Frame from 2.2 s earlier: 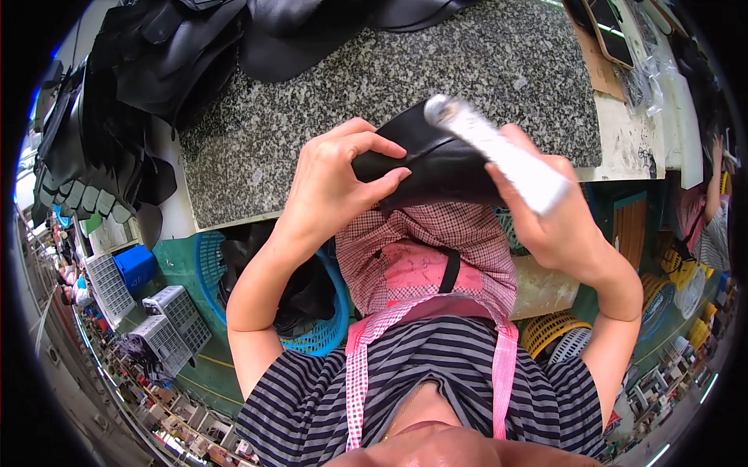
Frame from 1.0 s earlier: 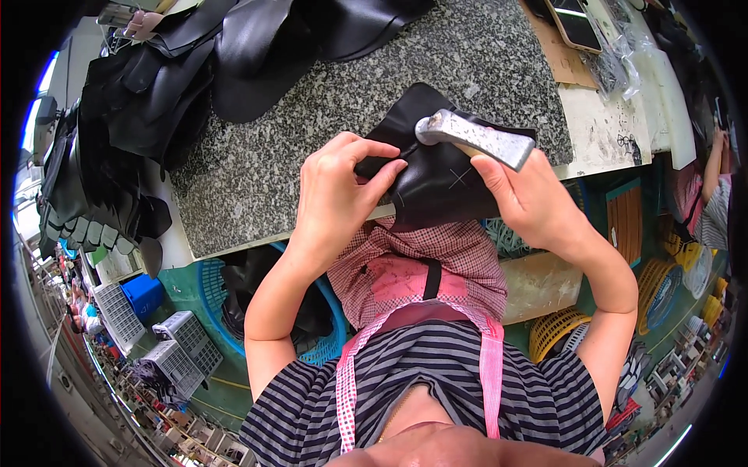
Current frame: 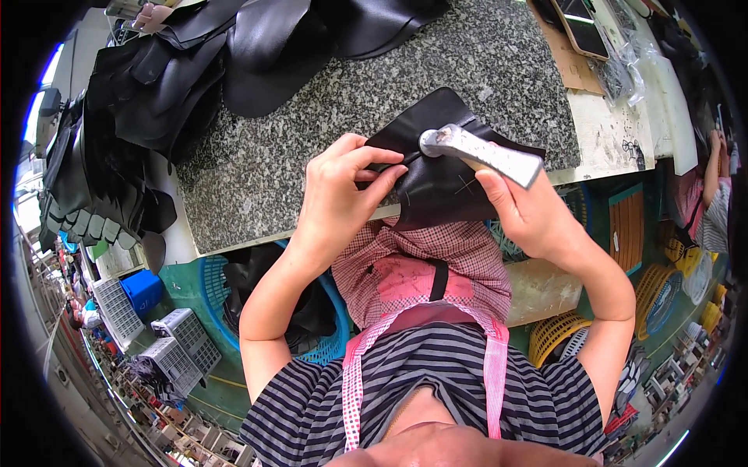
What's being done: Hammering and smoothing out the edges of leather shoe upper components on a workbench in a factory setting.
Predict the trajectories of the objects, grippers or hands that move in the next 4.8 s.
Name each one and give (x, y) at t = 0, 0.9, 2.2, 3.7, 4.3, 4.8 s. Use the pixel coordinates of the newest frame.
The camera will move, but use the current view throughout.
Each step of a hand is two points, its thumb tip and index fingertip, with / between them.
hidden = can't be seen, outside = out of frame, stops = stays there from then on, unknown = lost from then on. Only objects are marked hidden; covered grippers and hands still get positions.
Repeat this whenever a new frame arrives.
metal hammer with wooden handle: (482, 156) (496, 197) (470, 179) (471, 179) (449, 195) (565, 131)
black leather shoe upper: (450, 163) (471, 154) (467, 154) (477, 150) (474, 148) (467, 157)
left hand: (398, 171)/(397, 154) (416, 182)/(413, 169) (406, 186)/(403, 159) (428, 195)/(409, 141) (425, 190)/(403, 132) (435, 196)/(400, 109)
right hand: (481, 176)/(469, 160) (508, 216)/(507, 196) (485, 196)/(484, 182) (473, 194)/(471, 181) (465, 209)/(464, 193) (519, 151)/(540, 118)

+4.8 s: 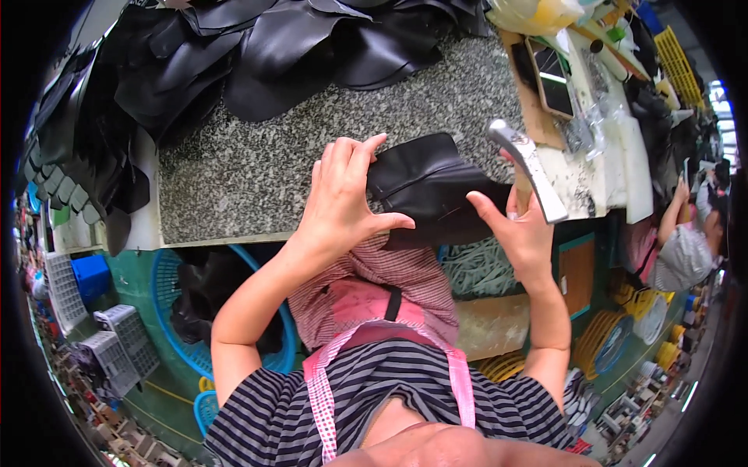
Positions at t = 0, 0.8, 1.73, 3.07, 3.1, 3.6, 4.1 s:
metal hammer with wooden handle: (524, 175) (489, 141) (421, 125) (332, 167) (327, 170) (355, 170) (412, 157)
black leather shoe upper: (432, 190) (397, 176) (330, 182) (269, 247) (265, 250) (216, 322) (231, 312)
left hand: (398, 222)/(380, 139) (364, 116)/(388, 102) (324, 112)/(338, 125) (243, 213)/(269, 202) (244, 224)/(267, 205) (188, 297)/(197, 299) (263, 103)/(238, 62)
right hand: (480, 190)/(503, 163) (449, 148)/(458, 142) (372, 141)/(386, 126) (298, 230)/(308, 184) (296, 231)/(307, 185) (325, 223)/(316, 180) (377, 189)/(376, 168)

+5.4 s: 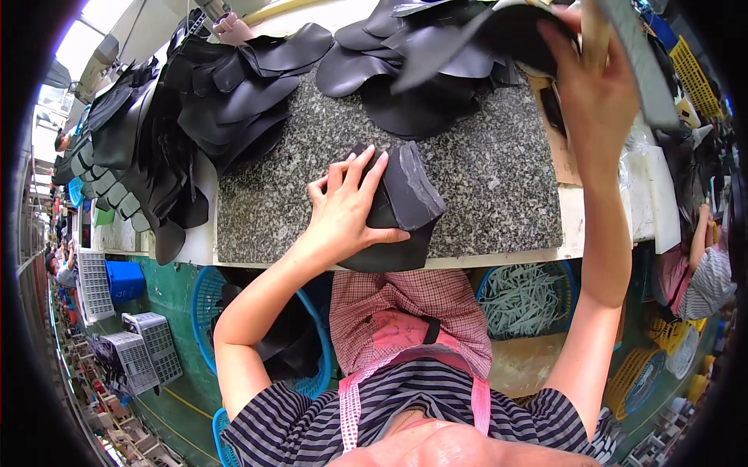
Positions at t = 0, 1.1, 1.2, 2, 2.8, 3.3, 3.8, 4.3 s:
metal hammer with wooden handle: (610, 41) (494, 237) (494, 240) (489, 221) (467, 226) (456, 244) (456, 232) (494, 226)
black leather shoe upper: (395, 210) (437, 248) (436, 246) (437, 246) (429, 248) (422, 245) (417, 246) (478, 235)
black leather shoe upper with gray underside: (485, 41) (428, 80) (428, 80) (428, 80) hidden hidden hidden hidden
left hand: (402, 241)/(384, 157) (428, 234)/(434, 219) (428, 231)/(432, 212) (431, 226)/(423, 209) (406, 244)/(402, 229) (406, 243)/(403, 229) (397, 247)/(392, 235) (441, 230)/(440, 217)
right hand: (541, 37)/(548, 15) (491, 249)/(480, 234) (490, 252)/(480, 241) (489, 236)/(481, 224) (473, 240)/(476, 240) (457, 255)/(465, 245) (459, 248)/(466, 241) (492, 240)/(489, 235)

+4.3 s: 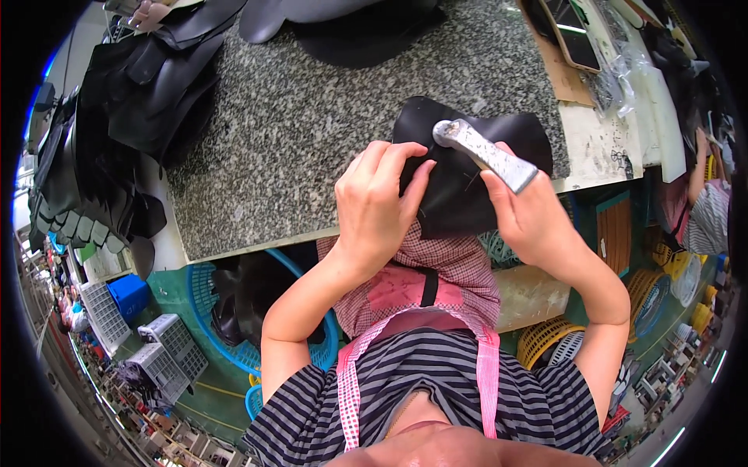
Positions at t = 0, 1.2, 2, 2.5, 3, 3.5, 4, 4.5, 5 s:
metal hammer with wooden handle: (486, 156) (489, 160) (480, 154) (490, 169) (508, 147) (485, 143) (505, 195) (506, 186) (501, 158)
black leather shoe upper: (467, 169) (458, 169) (448, 168) (448, 165) (433, 167) (447, 168) (480, 157) (480, 156) (474, 157)
left hand: (421, 168)/(416, 154) (413, 167)/(406, 147) (396, 171)/(389, 149) (398, 172)/(393, 150) (388, 176)/(383, 156) (406, 182)/(394, 163) (414, 173)/(413, 160) (410, 178)/(407, 152) (413, 178)/(407, 150)
right hand: (487, 175)/(481, 167) (487, 178)/(477, 156) (483, 175)/(481, 168) (488, 188)/(480, 175) (497, 170)/(487, 144) (487, 163)/(491, 148) (497, 202)/(497, 173) (497, 205)/(493, 179) (504, 178)/(511, 165)

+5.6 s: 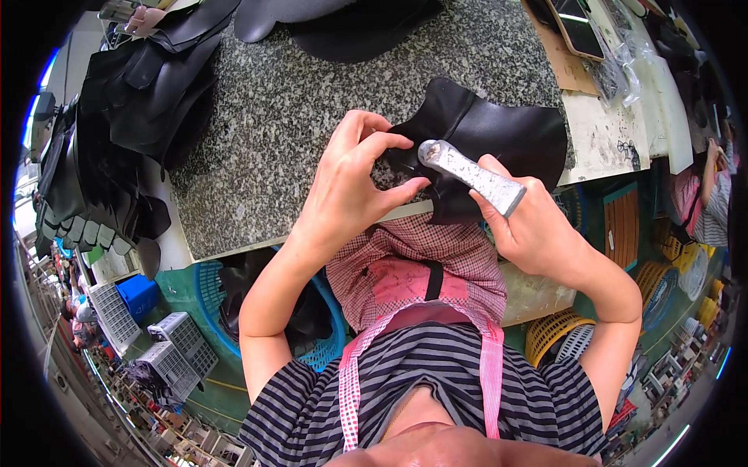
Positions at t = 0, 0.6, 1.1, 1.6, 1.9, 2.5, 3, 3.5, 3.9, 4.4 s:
metal hammer with wooden handle: (472, 177) (466, 177) (454, 200) (593, 144) (589, 160) (500, 175) (342, 233) (352, 246) (426, 228) (530, 123)
black leather shoe upper: (482, 146) (484, 142) (487, 140) (474, 150) (478, 161) (402, 184) (338, 236) (278, 296) (267, 297) (267, 297)
left hand: (415, 180)/(404, 142) (423, 183)/(406, 138) (418, 184)/(405, 135) (422, 176)/(392, 116) (473, 147)/(451, 129) (319, 204)/(342, 217) (276, 293)/(285, 296) (245, 336)/(256, 328) (198, 239)/(170, 230) (310, 46)/(328, 28)
right hand: (478, 199)/(482, 180) (483, 199)/(480, 181) (462, 212)/(472, 191) (533, 161)/(565, 128) (541, 159)/(561, 180) (461, 175)/(461, 154) (342, 228)/(364, 223) (358, 250)/(357, 232) (412, 239)/(413, 229) (501, 126)/(489, 135)

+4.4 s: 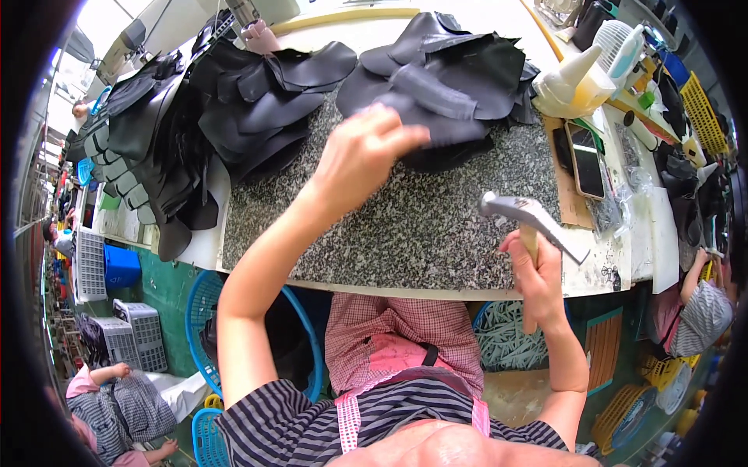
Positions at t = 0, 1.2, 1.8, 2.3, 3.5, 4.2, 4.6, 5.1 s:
metal hammer with wooden handle: (529, 239) (475, 255) (503, 239) hidden (483, 250) stops
black leather shoe upper with gray underside: (430, 107) (395, 248) stops
small thin dark tool: hidden hidden hidden hidden (195, 206) (223, 268) (198, 352) (148, 367)
left hand: (399, 145)/(415, 137) (406, 361)/(414, 333) (410, 339)/(405, 332) (397, 337)/(394, 330) (249, 214)/(241, 201) (236, 286)/(235, 278) (185, 360)/(183, 354) (186, 342)/(179, 339)
right hand: (510, 241)/(500, 247) (467, 253)/(482, 245) (505, 230)/(509, 214) (277, 232)/(253, 228) (259, 182)/(260, 174) (255, 244)/(242, 236) (308, 97)/(299, 89) (479, 168)/(477, 159)

